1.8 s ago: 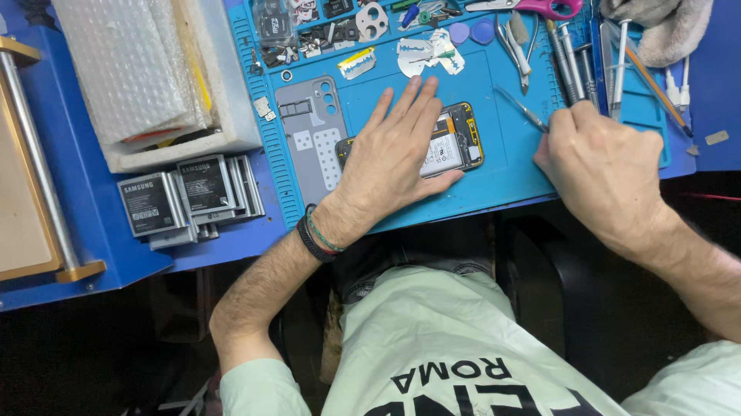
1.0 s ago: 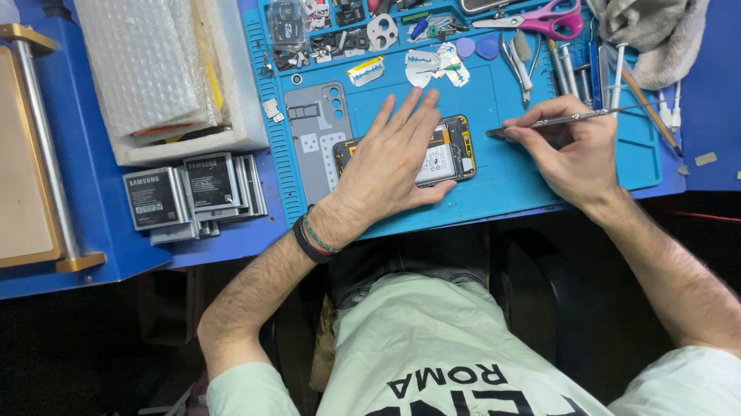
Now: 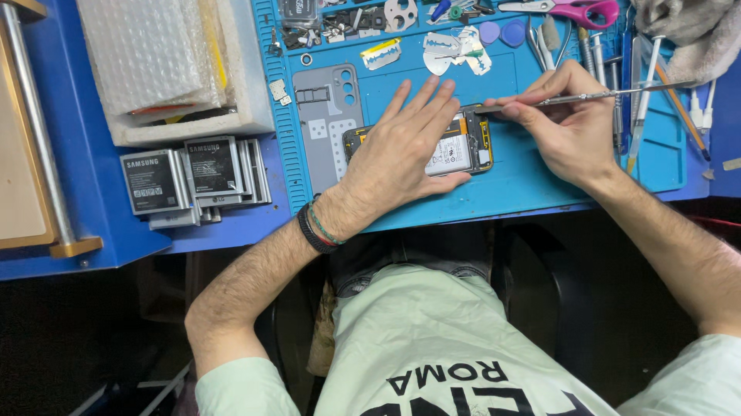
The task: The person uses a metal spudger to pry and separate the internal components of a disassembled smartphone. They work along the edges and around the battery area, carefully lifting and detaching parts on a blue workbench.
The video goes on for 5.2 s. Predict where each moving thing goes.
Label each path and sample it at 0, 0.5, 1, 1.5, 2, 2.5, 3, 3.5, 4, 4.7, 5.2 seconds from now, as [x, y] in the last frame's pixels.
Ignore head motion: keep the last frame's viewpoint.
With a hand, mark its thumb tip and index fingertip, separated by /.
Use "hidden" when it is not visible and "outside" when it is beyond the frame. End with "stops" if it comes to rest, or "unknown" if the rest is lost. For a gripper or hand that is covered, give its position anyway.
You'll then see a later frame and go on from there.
right hand: [505, 106]/[531, 104] [501, 109]/[525, 105] [502, 110]/[527, 108] [503, 106]/[528, 107] [495, 109]/[521, 109] [499, 108]/[522, 108] [502, 109]/[530, 110] [498, 110]/[522, 111] [493, 110]/[516, 109] [500, 107]/[526, 109] [498, 106]/[527, 108]

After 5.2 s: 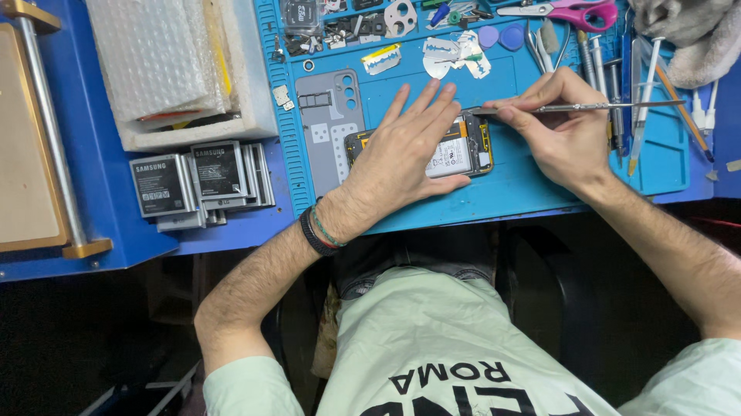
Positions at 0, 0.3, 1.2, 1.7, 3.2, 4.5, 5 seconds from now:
metal spudger: [573, 107] [591, 87] [571, 107] [572, 112] [563, 117] [570, 119] [573, 114]
right hand: [498, 110]/[525, 111] [540, 81]/[555, 85] [493, 112]/[519, 110] [496, 115]/[522, 115] [486, 119]/[510, 116] [492, 116]/[517, 121] [494, 115]/[520, 119]

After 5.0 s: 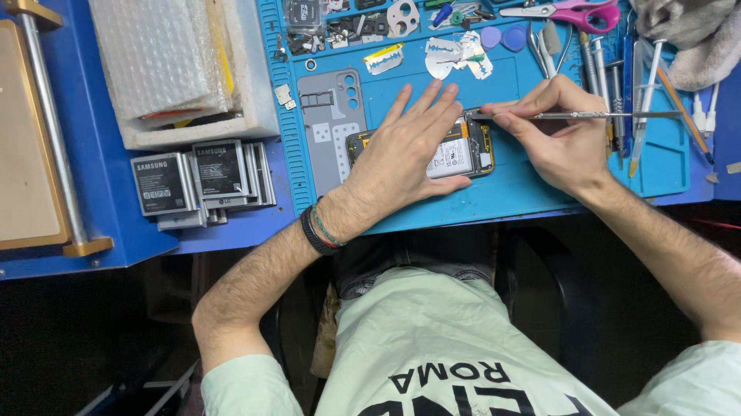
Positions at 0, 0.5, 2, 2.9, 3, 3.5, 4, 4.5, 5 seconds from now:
metal spudger: [574, 116] [571, 117] [572, 109] [608, 88] [614, 81] [522, 90] [513, 105] [557, 100] [518, 96]
right hand: [496, 116]/[522, 120] [492, 115]/[515, 118] [493, 112]/[520, 114] [563, 75]/[571, 84] [616, 64]/[587, 96] [474, 111]/[478, 101] [480, 103]/[486, 96] [524, 93]/[560, 120] [466, 121]/[463, 110]

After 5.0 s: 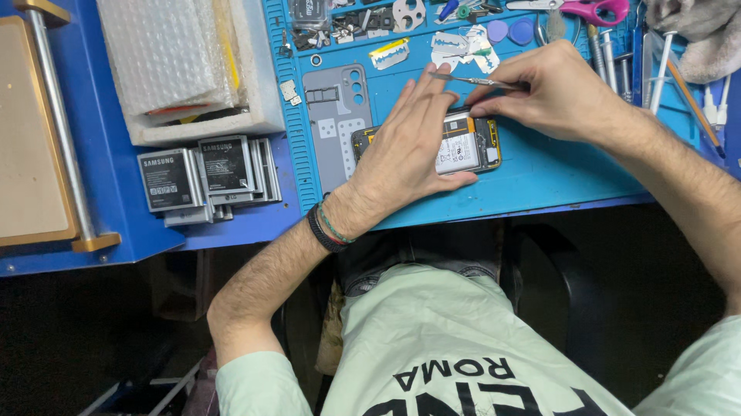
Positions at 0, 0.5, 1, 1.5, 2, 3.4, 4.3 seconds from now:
metal spudger: [527, 88] [516, 98] [534, 93] [570, 79] [611, 75] [586, 116] [584, 103]
right hand: [473, 114]/[470, 104] [484, 94]/[481, 88] [493, 97]/[490, 91] [539, 77]/[557, 90] [615, 73]/[589, 77] [509, 118]/[529, 117] [517, 117]/[537, 113]

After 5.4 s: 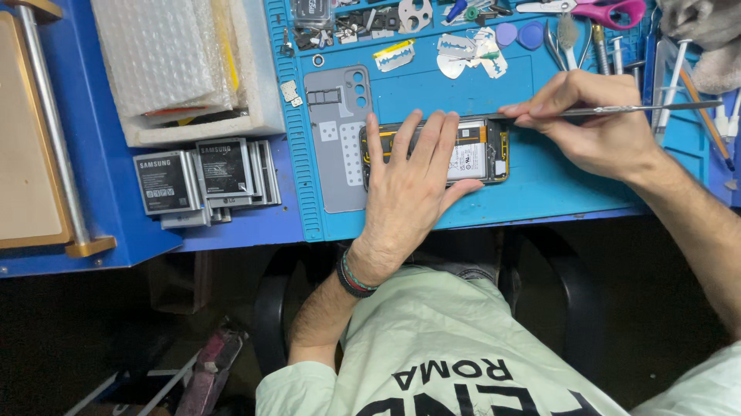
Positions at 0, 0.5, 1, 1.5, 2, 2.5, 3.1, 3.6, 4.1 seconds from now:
metal spudger: [596, 111] [584, 111] [580, 110] [581, 112] [583, 111] [589, 109] [585, 109] stops
right hand: [519, 125]/[541, 122] [507, 122]/[530, 122] [501, 122]/[524, 119] [501, 124]/[523, 122] [505, 123]/[532, 120] [511, 124]/[535, 118] [504, 126]/[528, 120] [510, 124]/[538, 119] [504, 122]/[525, 119]

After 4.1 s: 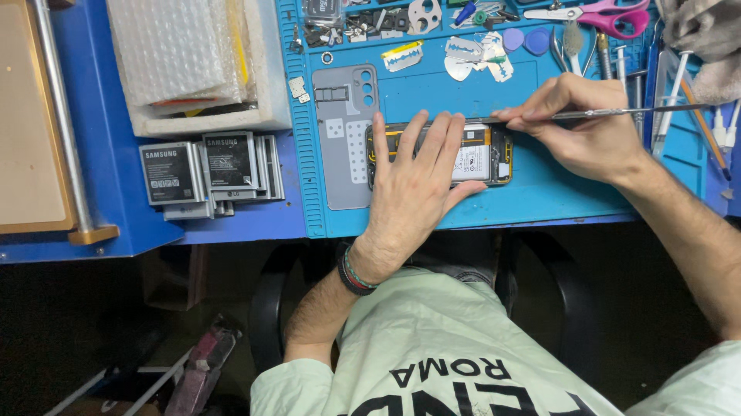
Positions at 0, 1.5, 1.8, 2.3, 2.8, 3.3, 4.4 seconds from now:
metal spudger: [587, 113] [633, 78] [559, 112] [523, 108] [519, 127] [537, 111] [619, 113]
left hand: [485, 187]/[456, 117] [485, 187]/[456, 117] [487, 186]/[452, 121] [487, 186]/[452, 125] [488, 186]/[450, 131] [487, 186]/[452, 125] [485, 175]/[503, 143]
right hand: [509, 126]/[529, 123] [557, 94]/[584, 89] [517, 112]/[504, 106] [493, 113]/[489, 112] [491, 110]/[492, 108] [503, 110]/[505, 103] [536, 120]/[560, 113]

